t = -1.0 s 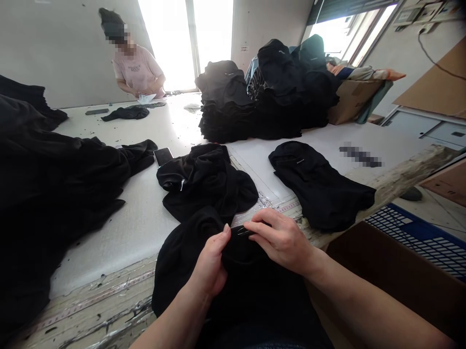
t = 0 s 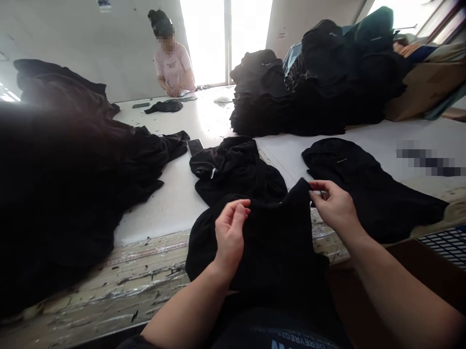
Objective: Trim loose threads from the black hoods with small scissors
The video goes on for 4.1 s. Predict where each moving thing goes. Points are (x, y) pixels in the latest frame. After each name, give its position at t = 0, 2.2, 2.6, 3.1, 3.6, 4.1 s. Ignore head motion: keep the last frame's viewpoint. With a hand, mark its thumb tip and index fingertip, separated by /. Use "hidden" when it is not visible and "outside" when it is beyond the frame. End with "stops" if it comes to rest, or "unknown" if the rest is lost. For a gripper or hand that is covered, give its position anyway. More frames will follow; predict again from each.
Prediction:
small thread snips: (323, 194) hidden hidden (349, 210) (277, 222) (289, 226)
black balaclava hood: (258, 242) (391, 188) (375, 185) (373, 191) stops
black balaclava hood: (244, 182) (244, 182) (244, 182) (249, 184) (244, 188) (251, 189)
left hand: (243, 205)/(250, 204) (375, 136)/(378, 120) (298, 213)/(302, 201) (253, 186)/(252, 189) (252, 200)/(249, 197) (264, 212)/(268, 211)
right hand: (306, 195)/(307, 190) (460, 181)/outside (353, 189)/(349, 185) (343, 204)/(335, 200) (273, 222)/(264, 217) (281, 229)/(279, 228)

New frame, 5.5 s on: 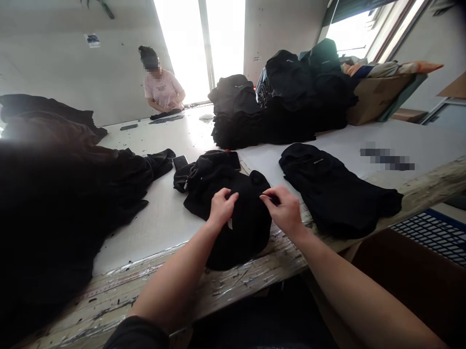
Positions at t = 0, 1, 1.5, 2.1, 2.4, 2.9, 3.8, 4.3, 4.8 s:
small thread snips: (273, 199) (243, 229) (231, 232) (231, 234) (234, 227) (248, 198) (258, 225) (255, 275) (247, 243)
black balaclava hood: (237, 218) (235, 241) (232, 243) (233, 243) (233, 243) (228, 244) (218, 227) stops
left hand: (238, 194)/(234, 195) (222, 236)/(222, 235) (224, 242)/(228, 240) (223, 241)/(231, 241) (222, 241)/(230, 240) (208, 234)/(213, 248) (231, 232)/(229, 232) (226, 233)/(225, 239) (231, 236)/(229, 241)
right hand: (263, 198)/(264, 200) (240, 236)/(237, 225) (231, 233)/(229, 234) (232, 234)/(228, 234) (229, 231)/(225, 225) (243, 201)/(235, 197) (247, 226)/(244, 224) (239, 253)/(235, 252) (245, 247)/(241, 237)

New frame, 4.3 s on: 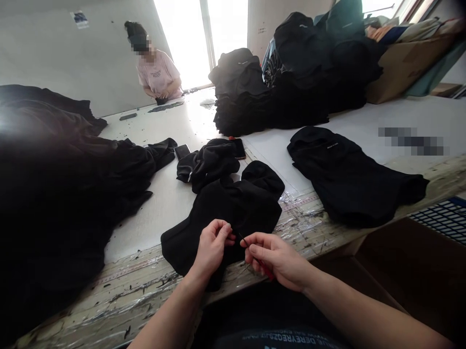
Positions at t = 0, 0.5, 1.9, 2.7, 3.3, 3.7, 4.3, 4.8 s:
small thread snips: (264, 266) (255, 234) (240, 233) (240, 227) (269, 189) (321, 162) (292, 186) (275, 200)
black balaclava hood: (226, 218) (226, 217) (223, 218) (221, 218) (225, 224) (218, 188) (241, 220) (241, 220)
left hand: (232, 224)/(232, 229) (238, 227)/(236, 231) (230, 227)/(231, 233) (225, 229)/(228, 233) (195, 210)/(190, 206) (170, 183)/(168, 183) (184, 197)/(181, 194) (194, 238)/(204, 249)
right hand: (246, 244)/(242, 243) (252, 238)/(248, 227) (248, 234)/(247, 235) (249, 221)/(245, 224) (259, 195)/(262, 191) (293, 167)/(295, 168) (304, 171)/(305, 167) (266, 204)/(266, 192)

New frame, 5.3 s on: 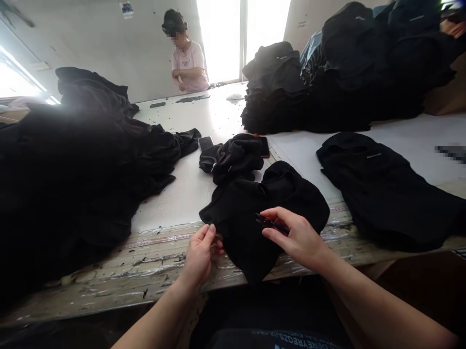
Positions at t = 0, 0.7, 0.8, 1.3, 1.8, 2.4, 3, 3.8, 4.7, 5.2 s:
small thread snips: (271, 224) (255, 234) (255, 233) (262, 250) (260, 241) (259, 242) (261, 239) (262, 241) hidden hidden
black balaclava hood: (261, 215) (264, 212) (264, 212) (266, 210) (267, 211) (268, 210) (268, 209) (268, 208) (268, 222) (263, 227)
left hand: (218, 224)/(218, 232) (237, 239)/(241, 249) (238, 241)/(243, 243) (235, 237)/(240, 239) (239, 242)/(240, 236) (243, 245)/(244, 239) (245, 246)/(243, 238) (250, 247)/(248, 239) (223, 219)/(239, 223) (231, 226)/(238, 228)
right hand: (263, 228)/(259, 217) (247, 236)/(246, 237) (248, 234)/(246, 234) (260, 249)/(257, 252) (255, 245)/(250, 241) (251, 245)/(248, 246) (255, 242)/(250, 239) (253, 243)/(249, 245) (254, 294)/(250, 302) (302, 182)/(296, 177)

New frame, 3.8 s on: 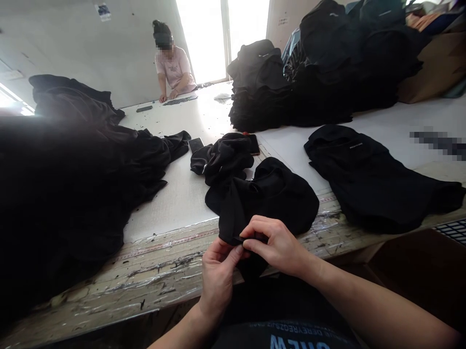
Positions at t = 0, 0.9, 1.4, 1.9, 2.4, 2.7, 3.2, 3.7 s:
small thread snips: (255, 238) hidden hidden hidden (266, 243) (257, 236) (280, 223) (263, 236)
black balaclava hood: (259, 206) (259, 220) (256, 224) (251, 196) (247, 199) (248, 196) stops
left hand: (243, 246)/(241, 239) (216, 221)/(232, 223) (222, 227)/(230, 228) (250, 233)/(248, 227) (230, 221)/(232, 229) (239, 227)/(243, 233) (241, 230)/(246, 237) (245, 235)/(250, 244)
right hand: (246, 242)/(243, 245) (249, 293)/(245, 301) (290, 177)/(284, 172) (278, 201)/(275, 197) (264, 246)/(259, 235) (262, 236)/(251, 228) (266, 225)/(260, 223) (259, 237)/(254, 235)

